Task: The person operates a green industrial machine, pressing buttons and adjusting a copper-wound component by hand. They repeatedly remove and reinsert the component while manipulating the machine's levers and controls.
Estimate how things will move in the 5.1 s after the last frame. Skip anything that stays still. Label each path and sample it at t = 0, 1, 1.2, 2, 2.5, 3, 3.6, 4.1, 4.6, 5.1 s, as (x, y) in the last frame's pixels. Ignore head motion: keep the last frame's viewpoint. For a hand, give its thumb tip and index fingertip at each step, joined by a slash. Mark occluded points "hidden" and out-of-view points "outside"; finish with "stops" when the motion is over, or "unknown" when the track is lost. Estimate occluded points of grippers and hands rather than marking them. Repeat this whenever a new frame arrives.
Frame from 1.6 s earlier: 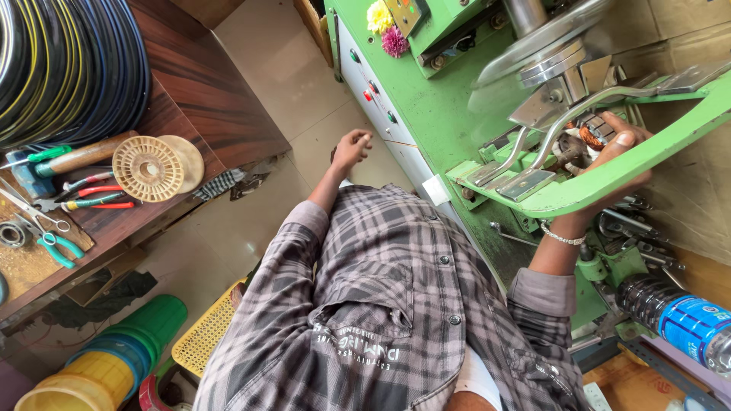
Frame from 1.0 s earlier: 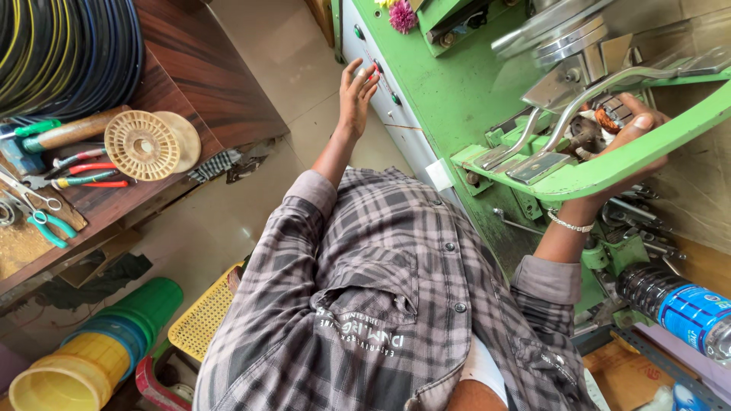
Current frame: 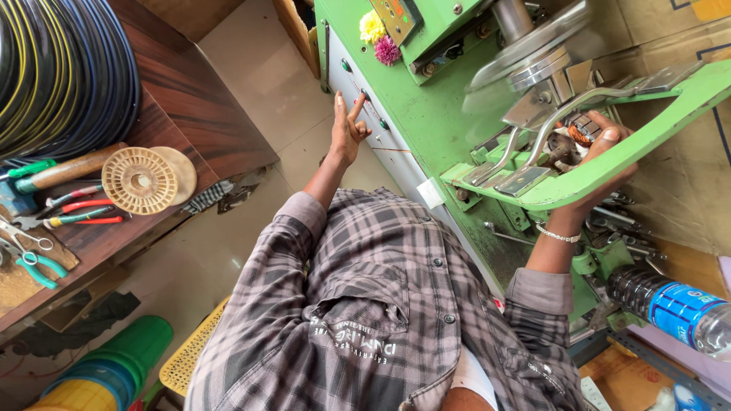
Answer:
copper-wound stator: (584, 129) (588, 131) (587, 132) (573, 135) (585, 131) (585, 132) (581, 133) (581, 131) (564, 134) (557, 142)
left hand: (338, 98)/(337, 93) (335, 92)/(338, 89) (347, 110)/(348, 108) (342, 103)/(334, 94) (334, 102)/(331, 95) (321, 113)/(317, 109) (327, 170)/(323, 166) (337, 177)/(336, 171) (335, 172)/(332, 166) (335, 121)/(340, 120)
right hand: (613, 128)/(596, 117) (617, 132)/(600, 125) (611, 133)/(593, 122) (607, 133)/(592, 122) (613, 134)/(594, 122) (613, 132)/(591, 119) (610, 131)/(589, 119) (611, 131)/(592, 120) (607, 133)/(590, 120) (607, 142)/(590, 125)

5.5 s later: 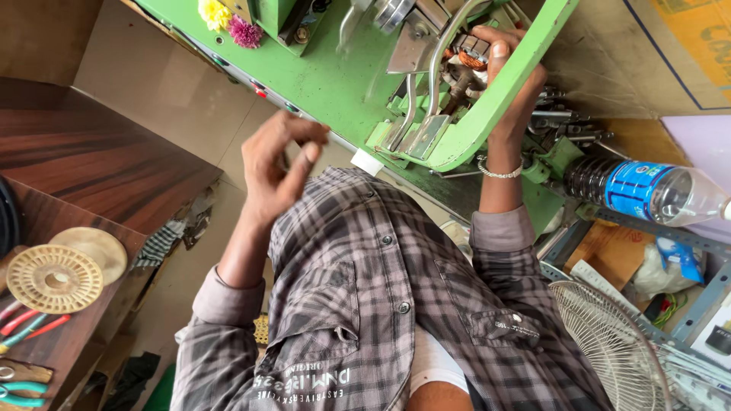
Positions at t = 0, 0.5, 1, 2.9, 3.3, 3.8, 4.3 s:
copper-wound stator: (472, 50) (464, 64) (464, 64) (464, 64) (464, 63) (446, 77) (459, 81)
bent metal winding arm: (351, 23) (351, 23) hidden (372, 19) (373, 12) (403, 1) (405, 16)
left hand: (316, 146)/(317, 136) (343, 130)/(348, 120) outside/(362, 8) (413, 152)/(428, 113) (408, 148)/(433, 104) (447, 94)/(468, 60) (512, 81)/(532, 42)
right hand: (496, 42)/(478, 33) (555, 121)/(541, 112) (543, 172)/(534, 164) unknown

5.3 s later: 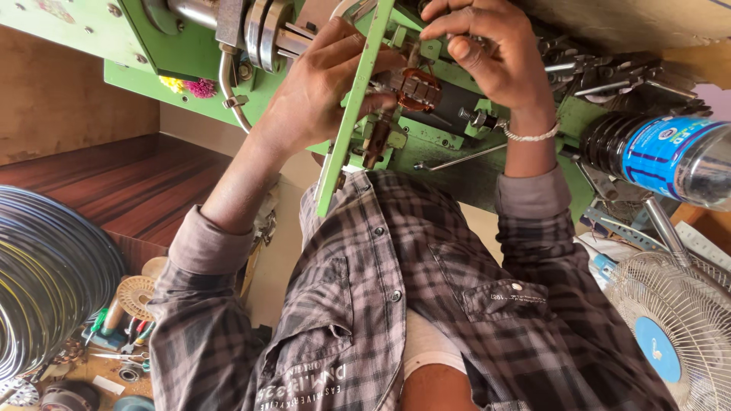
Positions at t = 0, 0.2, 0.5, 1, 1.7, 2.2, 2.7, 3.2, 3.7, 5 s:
copper-wound stator: (411, 88) (410, 90) (412, 86) (414, 81) (419, 77) (423, 82) (428, 79) (434, 77) (428, 78) (412, 81)
left hand: (396, 114)/(401, 53) (402, 134)/(402, 34) (401, 133)/(399, 18) (405, 132)/(410, 22) (405, 107)/(432, 61) (401, 99)/(429, 48) (400, 94)/(422, 55) (409, 101)/(433, 63) (399, 99)/(421, 66) (380, 94)/(404, 70)
right hand: (457, 53)/(435, 38) (457, 68)/(432, 46) (440, 81)/(424, 58) (426, 60)/(432, 55) (425, 37)/(429, 44) (434, 49)/(436, 48) (453, 62)/(451, 35) (442, 69)/(434, 44) (440, 71)/(431, 49) (437, 75)/(426, 52)

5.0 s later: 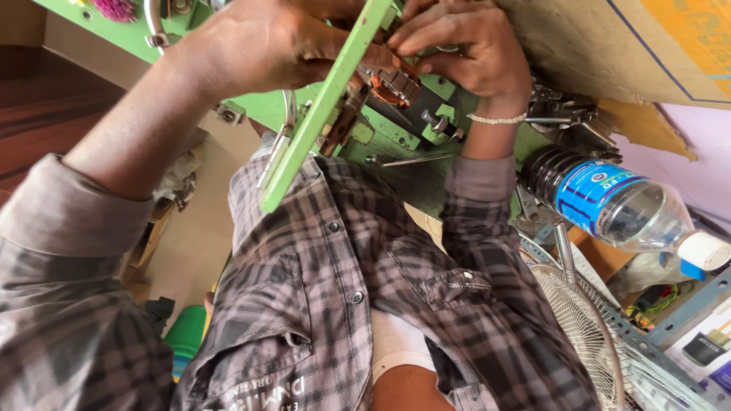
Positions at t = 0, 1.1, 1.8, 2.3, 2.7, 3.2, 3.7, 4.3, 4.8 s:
copper-wound stator: (388, 78) (385, 83) (398, 82) (383, 69) (374, 65) (370, 62) (375, 66) (377, 63) (379, 56)
left hand: (352, 85)/(386, 65) (344, 87)/(371, 60) (356, 86)/(377, 57) (300, 32)/(295, 19) (419, 155)/(399, 99) (393, 80)/(332, 43) (403, 86)/(345, 42) (409, 85)/(336, 41) (356, 75)/(326, 48)
right hand: (413, 77)/(408, 49) (416, 86)/(404, 50) (451, 63)/(432, 28) (416, 46)/(421, 44) (394, 29)/(388, 18) (385, 15)/(372, 11) (402, 66)/(372, 30) (393, 42)/(377, 26) (395, 22)/(398, 18)

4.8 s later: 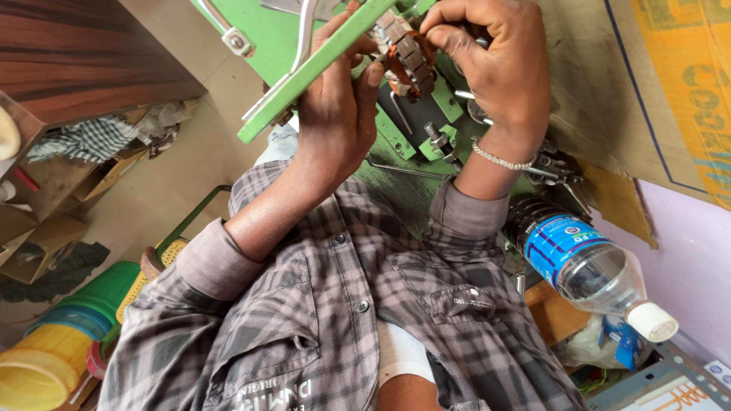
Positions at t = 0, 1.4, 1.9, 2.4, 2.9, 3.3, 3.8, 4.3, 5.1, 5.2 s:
copper-wound stator: (404, 55) (408, 49) (404, 52) (414, 53) (414, 43) (420, 44) (420, 34) stops
left hand: (376, 60)/(359, 19) (371, 58)/(365, 24) (362, 57)/(366, 31) (369, 55)/(377, 25) (367, 55)/(358, 10) (366, 54)/(362, 10) (382, 52)/(375, 10) (382, 49)/(379, 13) (409, 65)/(391, 16) (408, 62)/(392, 23)
right hand: (431, 32)/(435, 29) (443, 8)/(438, 20) (430, 21)/(439, 13) outside/(456, 12) (490, 63)/(451, 6) (484, 38)/(444, 6) (453, 28)/(442, 4) (461, 48)/(448, 6) (453, 28)/outside (460, 34)/(439, 2)

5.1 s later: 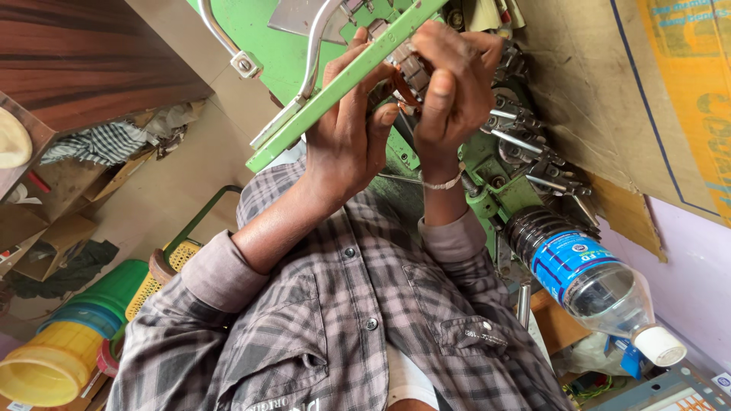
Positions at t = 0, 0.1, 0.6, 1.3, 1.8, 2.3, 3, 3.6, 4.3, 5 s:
copper-wound stator: (410, 73) (414, 70) (422, 75) (426, 74) (422, 62) (421, 71) (426, 68) (421, 66) (429, 76) (426, 87)
left hand: (399, 105)/(383, 55) (399, 102)/(385, 60) (395, 89)/(389, 66) (408, 106)/(395, 59) (403, 113)/(395, 51) (397, 87)/(398, 55) (391, 85)/(398, 55) (400, 96)/(387, 52) (420, 94)/(395, 63) (422, 104)/(389, 58)
right hand: (442, 74)/(418, 38) (448, 81)/(431, 44) (478, 79)/(493, 30) (474, 80)/(435, 46) (442, 84)/(431, 47) (438, 85)/(423, 51) (454, 92)/(442, 42) (437, 77)/(434, 39) (488, 62)/(440, 42) (452, 76)/(439, 39)

